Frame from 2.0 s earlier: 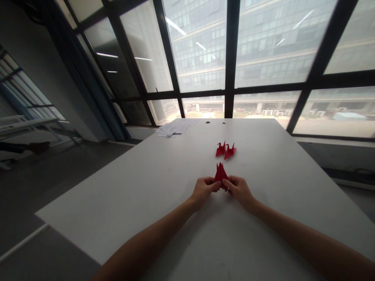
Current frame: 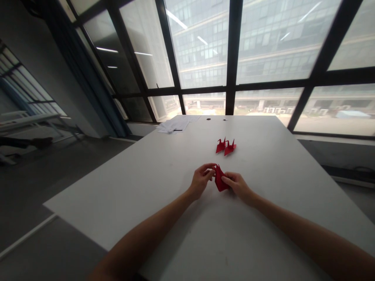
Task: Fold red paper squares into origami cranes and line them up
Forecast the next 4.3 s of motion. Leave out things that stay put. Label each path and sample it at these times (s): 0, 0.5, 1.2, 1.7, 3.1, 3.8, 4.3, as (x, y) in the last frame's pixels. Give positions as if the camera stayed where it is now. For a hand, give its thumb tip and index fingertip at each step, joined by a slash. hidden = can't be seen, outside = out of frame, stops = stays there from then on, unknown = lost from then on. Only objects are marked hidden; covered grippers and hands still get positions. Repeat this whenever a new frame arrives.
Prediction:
left hand: (216, 171)/(216, 166) (217, 173)/(213, 171) (217, 173)/(215, 171) stops

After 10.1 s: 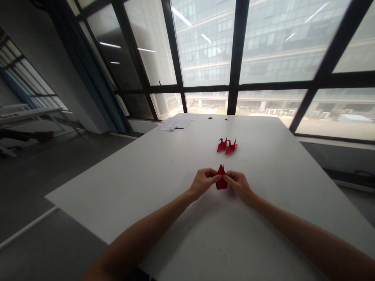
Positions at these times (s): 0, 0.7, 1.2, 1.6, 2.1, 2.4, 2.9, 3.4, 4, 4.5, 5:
red origami crane: (221, 178) (222, 178) (221, 172) (220, 170) (220, 170) (221, 170) (221, 170) (220, 172) stops
left hand: (223, 176)/(220, 177) (224, 176)/(221, 178) (222, 176)/(220, 177) (222, 175)/(220, 172) (221, 174)/(219, 172) (221, 174)/(221, 172) (220, 173)/(221, 172) (221, 175)/(213, 170) (220, 176)/(217, 163) (221, 176)/(220, 167) (220, 174)/(219, 173)
right hand: (223, 176)/(221, 179) (223, 175)/(223, 177) (223, 173)/(222, 174) (223, 174)/(224, 168) (223, 175)/(225, 174) (225, 172)/(225, 172) (226, 173)/(224, 172) (224, 175)/(226, 169) (224, 175)/(225, 166) (224, 175)/(223, 166) (225, 174)/(224, 170)

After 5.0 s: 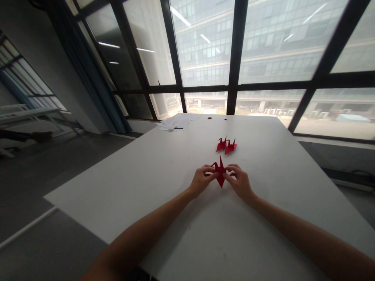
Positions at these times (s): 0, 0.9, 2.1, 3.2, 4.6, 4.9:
red origami crane: (220, 173) (221, 176) (221, 175) (221, 177) hidden (238, 152)
left hand: (220, 174)/(219, 172) (221, 173)/(220, 176) (220, 172)/(220, 175) (221, 176)/(214, 160) stops
right hand: (224, 174)/(223, 169) (223, 175)/(223, 177) (224, 173)/(225, 177) (226, 170)/(225, 172) unknown

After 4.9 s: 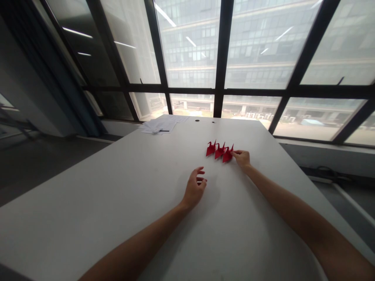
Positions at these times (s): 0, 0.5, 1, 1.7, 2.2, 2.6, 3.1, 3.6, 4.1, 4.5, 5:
red origami crane: (210, 150) (210, 150) (210, 150) (210, 150) (210, 150) (210, 150) (210, 150) (210, 150) (209, 150) (203, 166) (204, 168)
left hand: (205, 181)/(204, 169) (205, 181)/(204, 169) (202, 176)/(204, 170) (219, 181)/(217, 168) (219, 181)/(217, 168) unknown
right hand: (232, 149)/(233, 148) (232, 149)/(233, 148) (237, 149)/(236, 150) (226, 177)/(229, 168) (226, 177)/(229, 168) (226, 178)/(229, 169) (227, 179)/(230, 170) (228, 179)/(229, 170) (227, 179)/(229, 170) (222, 171)/(221, 166) (210, 162)/(209, 166)

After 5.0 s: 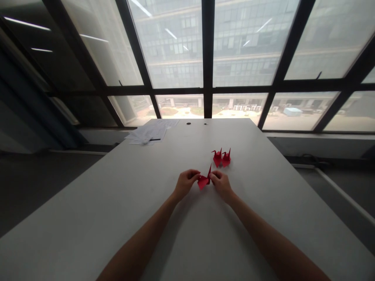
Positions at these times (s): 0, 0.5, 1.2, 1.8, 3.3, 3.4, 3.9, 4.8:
red origami crane: (204, 181) (205, 177) (207, 180) (204, 178) (205, 176) (204, 174) (203, 174) (195, 174)
left hand: (201, 175)/(201, 175) (197, 173)/(196, 173) (206, 185)/(204, 183) (201, 179)/(202, 180) (201, 183)/(199, 179) (200, 182)/(198, 178) (198, 178)/(194, 171) (196, 176)/(191, 173)
right hand: (210, 175)/(209, 178) (217, 172)/(216, 174) (216, 172)/(216, 175) (210, 176)/(209, 175) (210, 177)/(208, 175) (210, 177)/(210, 177) (206, 180)/(209, 179) (203, 187)/(199, 183)

